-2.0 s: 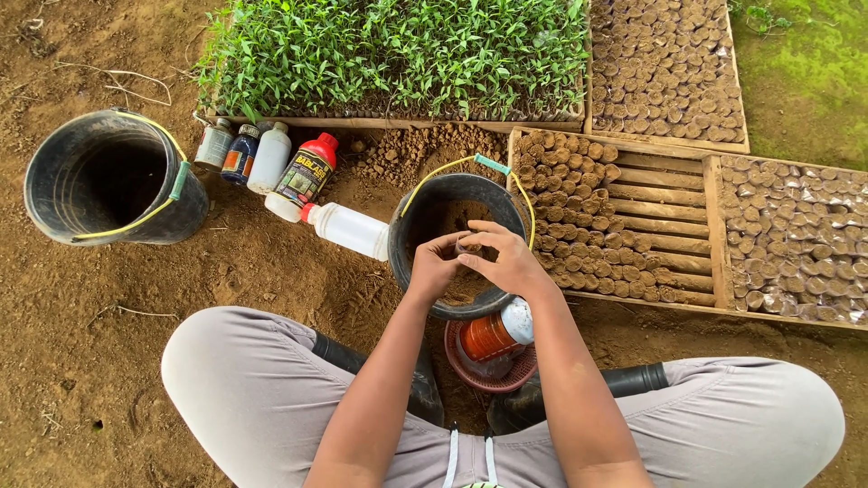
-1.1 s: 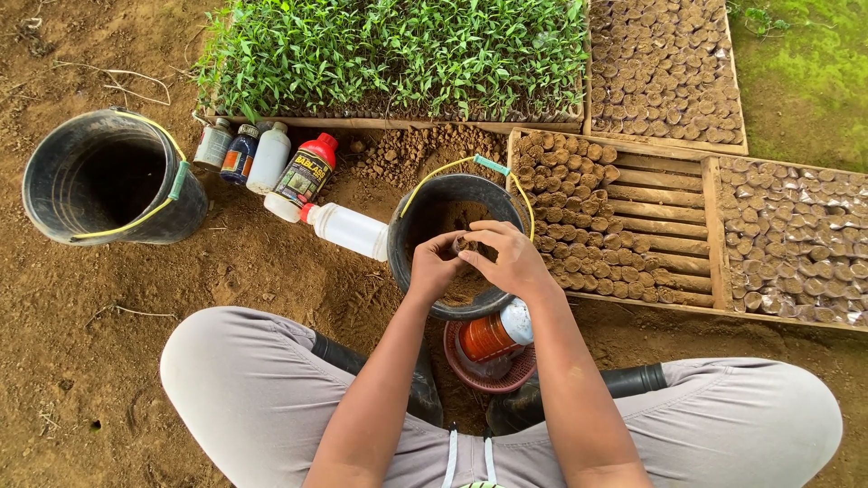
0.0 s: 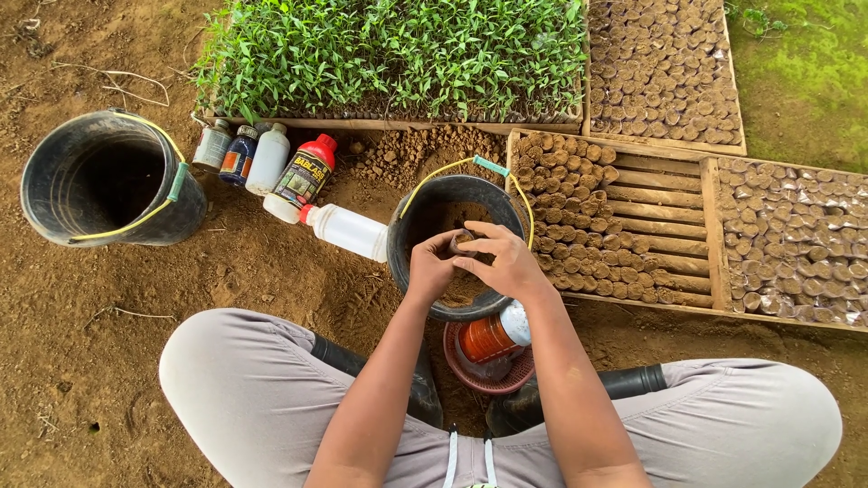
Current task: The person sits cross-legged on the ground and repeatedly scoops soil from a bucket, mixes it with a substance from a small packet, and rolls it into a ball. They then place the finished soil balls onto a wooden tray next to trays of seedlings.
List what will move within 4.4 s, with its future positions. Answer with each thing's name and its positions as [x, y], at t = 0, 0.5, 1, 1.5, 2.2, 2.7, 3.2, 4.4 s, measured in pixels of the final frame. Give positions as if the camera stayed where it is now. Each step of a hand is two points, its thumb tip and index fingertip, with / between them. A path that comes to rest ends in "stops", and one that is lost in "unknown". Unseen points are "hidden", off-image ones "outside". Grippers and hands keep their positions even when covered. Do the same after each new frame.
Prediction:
right hand: [459, 259]/[458, 247] [473, 249]/[472, 247] [470, 247]/[471, 243] [465, 249]/[470, 241] [457, 256]/[452, 240] [458, 258]/[452, 238] [456, 256]/[455, 233] [459, 280]/[462, 271]

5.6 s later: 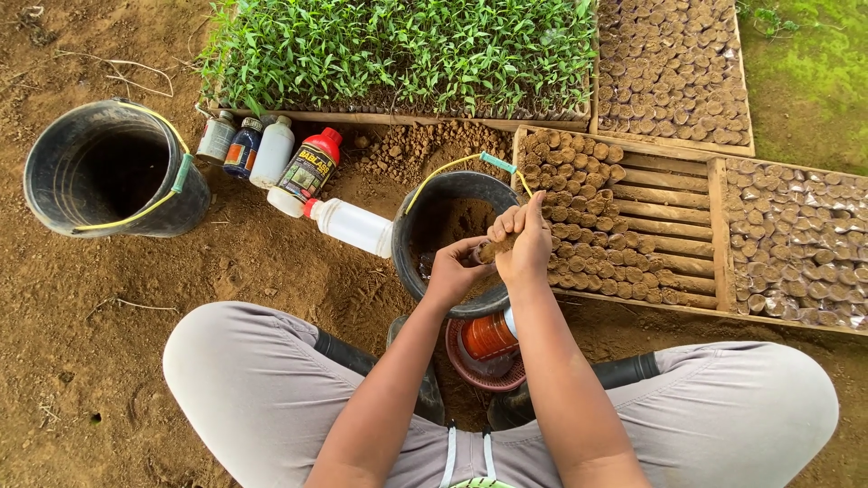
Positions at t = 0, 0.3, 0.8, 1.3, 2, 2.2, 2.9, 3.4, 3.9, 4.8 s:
right hand: [548, 194]/[523, 229] [544, 196]/[522, 229] [539, 196]/[519, 236] [538, 197]/[520, 236] [548, 197]/[517, 228] [545, 198]/[514, 228] [546, 195]/[501, 213] [475, 232]/[471, 222] [483, 215]/[481, 219] [478, 221]/[482, 214]

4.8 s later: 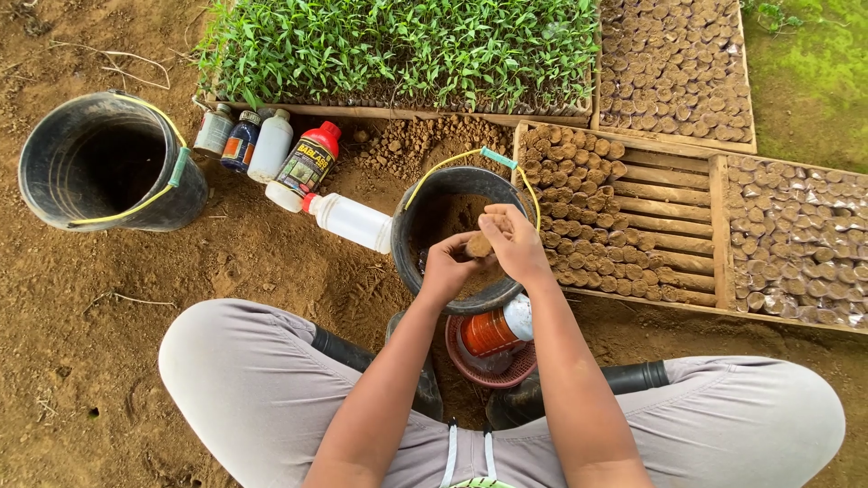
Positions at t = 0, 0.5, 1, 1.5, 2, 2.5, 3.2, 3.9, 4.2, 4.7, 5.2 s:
left hand: [487, 261]/[482, 234] [483, 258]/[482, 231] [480, 256]/[478, 228] [487, 258]/[482, 233] [486, 258]/[483, 231] [478, 235]/[480, 233] [469, 231]/[475, 230] [458, 232]/[469, 230] [478, 241]/[474, 235] [467, 232]/[476, 232] [465, 233]/[476, 235]
right hand: [479, 218]/[483, 210] [468, 235]/[478, 220] [476, 230]/[484, 218] [472, 234]/[481, 218] [471, 236]/[477, 218] [501, 219]/[496, 212] [479, 229]/[480, 216] [473, 238]/[476, 215] [491, 220]/[487, 209] [484, 227]/[484, 212] [484, 226]/[484, 212]

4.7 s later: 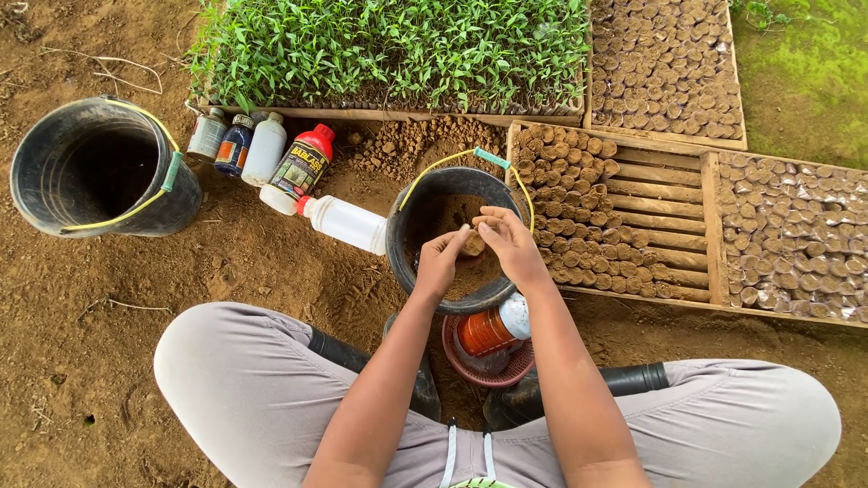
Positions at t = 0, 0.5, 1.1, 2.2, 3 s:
left hand: [463, 231]/[472, 231] [462, 231]/[472, 234] [463, 231]/[470, 234] [453, 225]/[468, 231] [443, 217]/[460, 220]
right hand: [481, 226]/[481, 210] [481, 225]/[481, 211] [475, 229]/[477, 213] [471, 242]/[476, 217] [467, 270]/[459, 233]

